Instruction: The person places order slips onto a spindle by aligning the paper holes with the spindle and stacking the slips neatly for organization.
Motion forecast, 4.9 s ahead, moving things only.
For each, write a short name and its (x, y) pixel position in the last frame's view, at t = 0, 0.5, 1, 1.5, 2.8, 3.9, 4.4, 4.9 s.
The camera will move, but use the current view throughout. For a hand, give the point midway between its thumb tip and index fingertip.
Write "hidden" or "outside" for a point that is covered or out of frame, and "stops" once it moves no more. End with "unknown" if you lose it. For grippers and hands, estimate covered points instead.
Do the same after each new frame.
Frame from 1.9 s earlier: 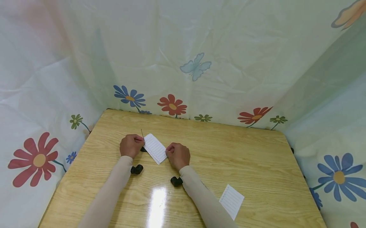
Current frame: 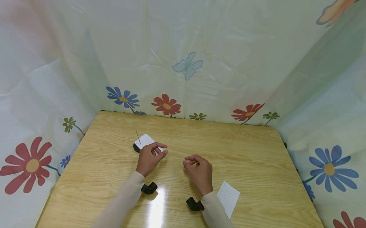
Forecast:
left hand: (175, 149) (196, 155) (213, 161) (224, 169) (232, 177) (233, 182) stops
right hand: (192, 160) (207, 174) (225, 188) (235, 198) (236, 210) (237, 213) (239, 213) (241, 213)

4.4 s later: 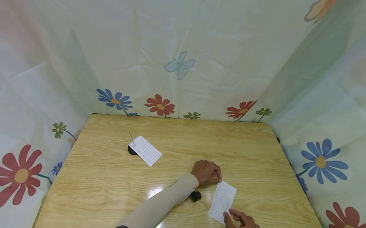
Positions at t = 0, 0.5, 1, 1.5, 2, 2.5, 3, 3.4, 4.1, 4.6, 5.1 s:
white lined order slip: (222, 203) (221, 201) (219, 199) (210, 195) (200, 187) (192, 182) (182, 175) (176, 172) (168, 163) (160, 156) (153, 148)
left hand: (228, 180) (227, 179) (227, 175) (219, 170) (209, 162) (200, 157) (190, 152) (183, 149) (170, 143) (161, 139) (152, 133)
right hand: (236, 210) (238, 210) (239, 206) (233, 201) (224, 190) (216, 184) (207, 178) (202, 173) (191, 164) (184, 157) (177, 149)

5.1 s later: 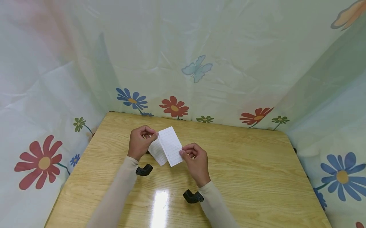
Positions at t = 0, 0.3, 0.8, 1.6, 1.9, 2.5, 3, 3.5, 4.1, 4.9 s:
white lined order slip: (171, 146) (168, 144) (161, 139) (156, 135) (156, 134) (155, 136) (156, 139) (157, 144) (157, 148) (158, 150)
left hand: (166, 133) (163, 131) (155, 128) (149, 126) (148, 125) (149, 128) (148, 131) (150, 137) (152, 141) (153, 143)
right hand: (189, 150) (187, 148) (180, 142) (177, 139) (177, 138) (175, 140) (175, 141) (177, 145) (177, 150) (177, 151)

